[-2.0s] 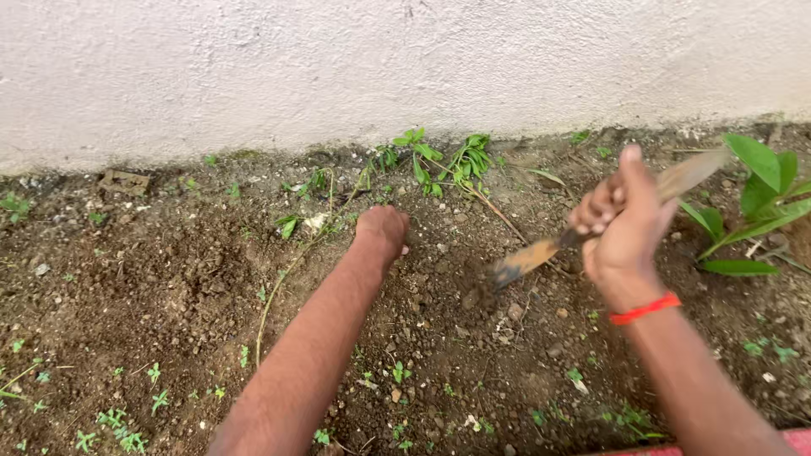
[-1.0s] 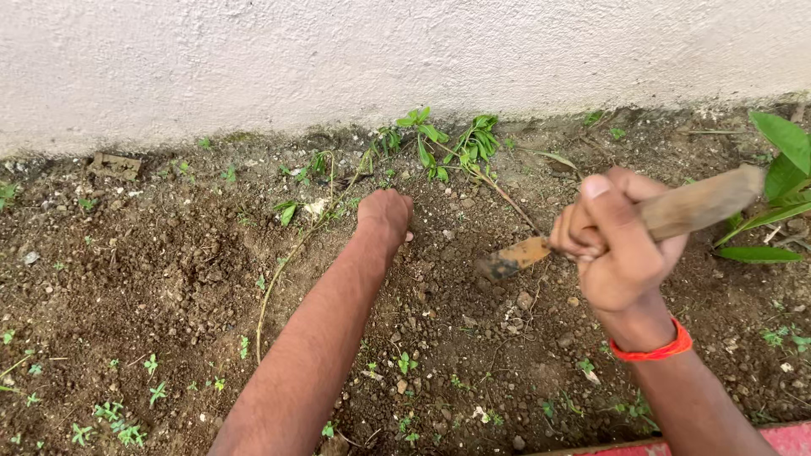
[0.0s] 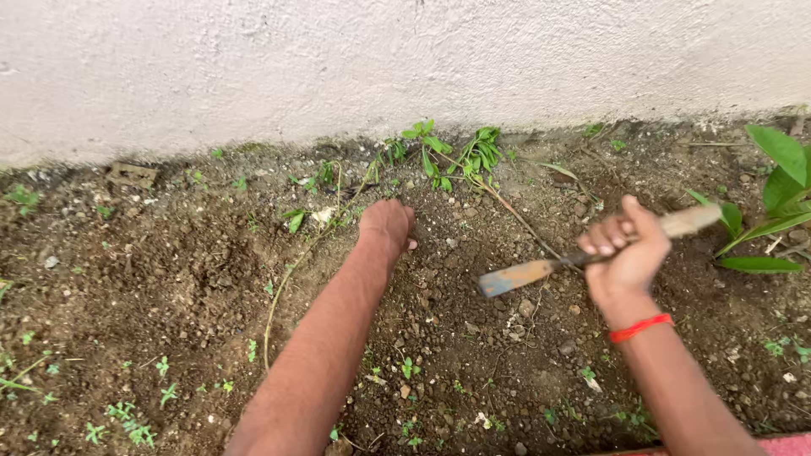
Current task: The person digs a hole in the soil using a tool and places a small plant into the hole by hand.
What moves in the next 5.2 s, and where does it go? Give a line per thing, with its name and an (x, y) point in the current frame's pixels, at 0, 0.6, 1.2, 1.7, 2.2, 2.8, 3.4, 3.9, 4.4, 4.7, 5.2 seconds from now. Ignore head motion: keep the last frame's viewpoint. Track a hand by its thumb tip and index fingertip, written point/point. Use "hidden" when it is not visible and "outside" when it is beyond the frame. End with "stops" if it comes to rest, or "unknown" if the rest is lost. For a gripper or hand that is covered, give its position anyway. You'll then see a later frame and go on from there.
wooden-handled metal digging tool: (598, 252) (634, 200) (597, 225) (648, 196) (592, 217) (614, 244) (581, 208) (598, 224) (541, 245) (582, 227) (609, 221)
right hand: (629, 205)/(632, 238) (724, 115)/(700, 179) (624, 174)/(631, 206) (716, 116)/(712, 175) (596, 167)/(603, 197) (641, 194)/(642, 236) (596, 159)/(606, 193) (656, 154)/(639, 199) (524, 226)/(540, 256) (604, 187)/(600, 201) (619, 198)/(593, 240)

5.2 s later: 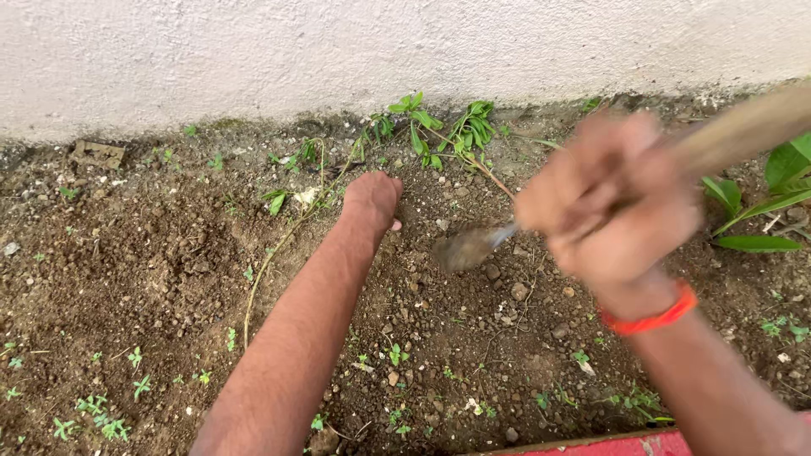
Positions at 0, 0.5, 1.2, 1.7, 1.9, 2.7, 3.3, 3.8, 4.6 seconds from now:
wooden-handled metal digging tool: (608, 190) (473, 348) (461, 371) (572, 267) (601, 190) (570, 274) (468, 377) (602, 199) (479, 366)
right hand: (622, 164)/(590, 212) (433, 358)/(457, 356) (432, 380)/(439, 387) (539, 261)/(542, 290) (583, 161)/(596, 205) (560, 236)/(567, 280) (442, 399)/(463, 390) (593, 152)/(595, 198) (453, 398)/(461, 386)

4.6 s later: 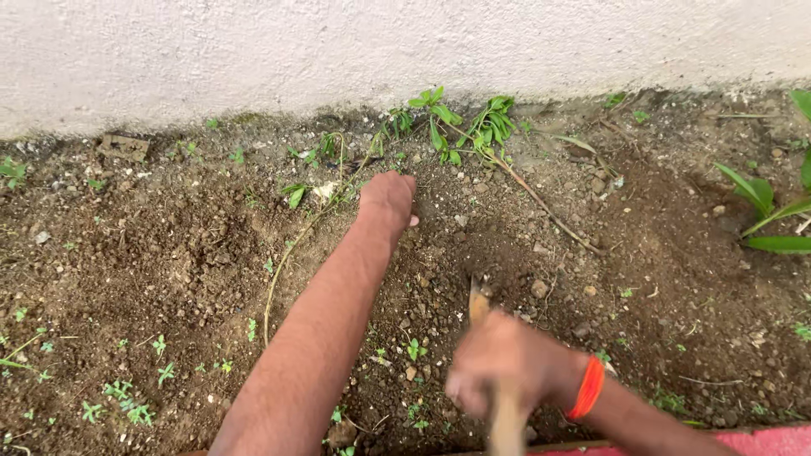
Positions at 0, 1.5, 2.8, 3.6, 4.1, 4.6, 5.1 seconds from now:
wooden-handled metal digging tool: (494, 365) (668, 209) (438, 128) (452, 124) stops
left hand: (396, 212)/(395, 196) (394, 213)/(393, 199) (411, 109)/(433, 160) (425, 110)/(446, 159) (428, 108)/(446, 154) (436, 113)/(442, 165) (433, 109)/(440, 160)
right hand: (467, 396)/(475, 385) (734, 141)/(678, 178) (460, 271)/(470, 243) (478, 273)/(480, 250) (479, 325)/(478, 302) (513, 280)/(507, 252) (472, 304)/(476, 276)

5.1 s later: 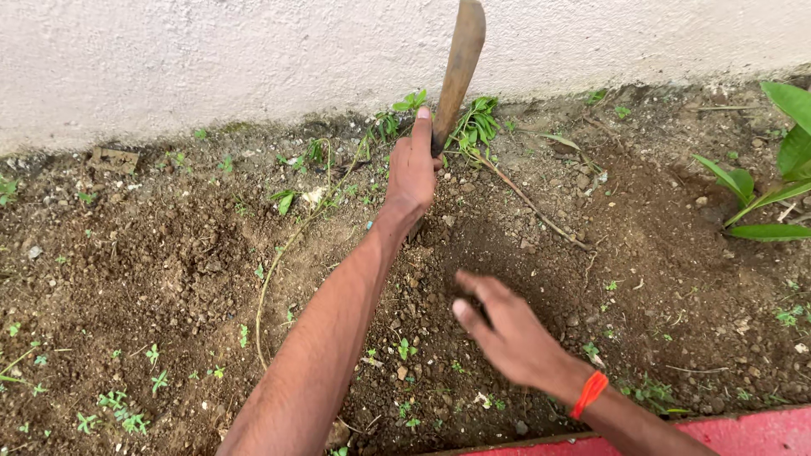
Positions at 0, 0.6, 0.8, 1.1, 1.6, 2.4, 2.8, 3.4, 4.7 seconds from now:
wooden-handled metal digging tool: (441, 130) (458, 140) (469, 147) (501, 167) (520, 187) (549, 193) (548, 182) (535, 207) (538, 221)
left hand: (418, 112)/(428, 162) (441, 119)/(448, 176) (454, 127)/(456, 183) (494, 142)/(474, 192) (511, 161)/(496, 209) (416, 219)/(410, 207) (399, 217)/(407, 209) (409, 195)/(421, 201) (412, 182)/(424, 195)
right hand: (463, 303)/(467, 274) (454, 324)/(450, 308) (492, 338)/(489, 327) (534, 257)/(538, 235) (607, 53)/(607, 124) (532, 162)/(543, 197) (544, 116)/(566, 168) (534, 175)/(554, 211) (540, 172)/(539, 166)

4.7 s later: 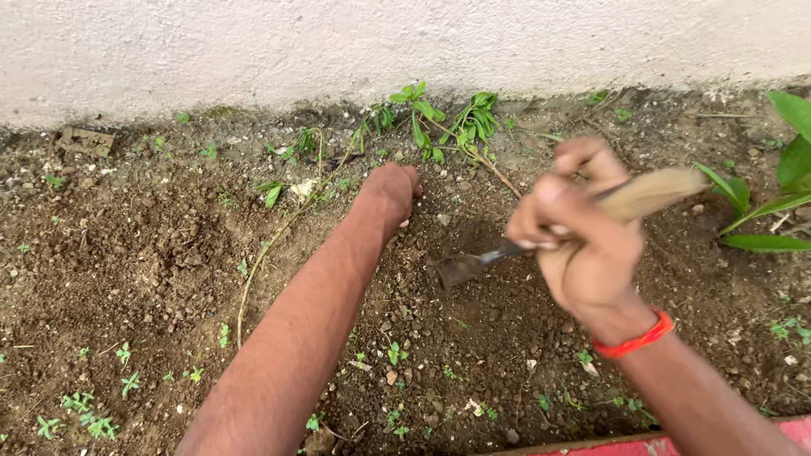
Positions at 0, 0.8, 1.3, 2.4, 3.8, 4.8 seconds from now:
wooden-handled metal digging tool: (558, 232) (516, 390) (628, 240) (644, 156) (540, 217) (667, 190)
left hand: (409, 180)/(421, 194) (392, 206)/(399, 205) (397, 201)/(404, 201) (397, 210)/(402, 209) (408, 191)/(412, 210) (403, 193)/(408, 210)
right hand: (565, 180)/(561, 173) (484, 424)/(524, 428) (752, 219)/(644, 222) (692, 71)/(677, 124) (544, 152)/(541, 177) (808, 70)/(728, 162)

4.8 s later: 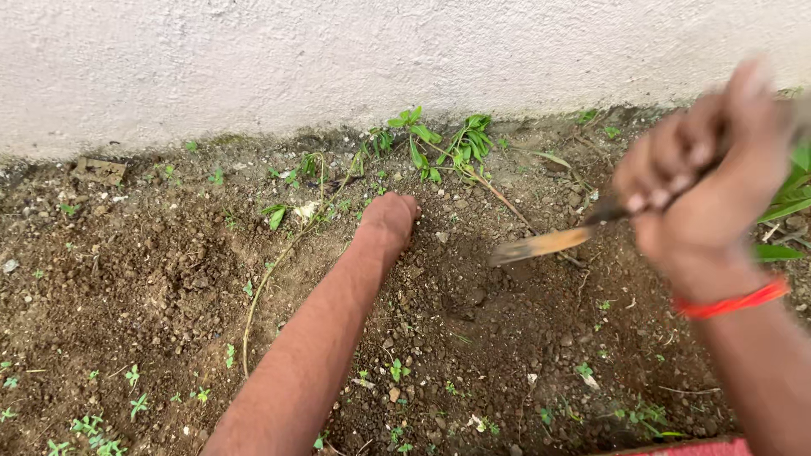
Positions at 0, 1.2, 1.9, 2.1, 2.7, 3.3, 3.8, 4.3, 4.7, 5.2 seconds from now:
wooden-handled metal digging tool: (646, 200) (635, 229) (615, 314) (610, 269) (535, 207) (561, 218) (532, 272) (594, 243) (527, 241) (463, 376)
right hand: (760, 92)/(699, 174) (691, 153)/(699, 213) (666, 264)/(655, 301) (664, 213)/(659, 243) (532, 153)/(549, 171) (578, 150)/(582, 194) (527, 251)/(544, 289) (654, 176)/(639, 229) (555, 197)/(557, 242) (427, 410)/(461, 413)

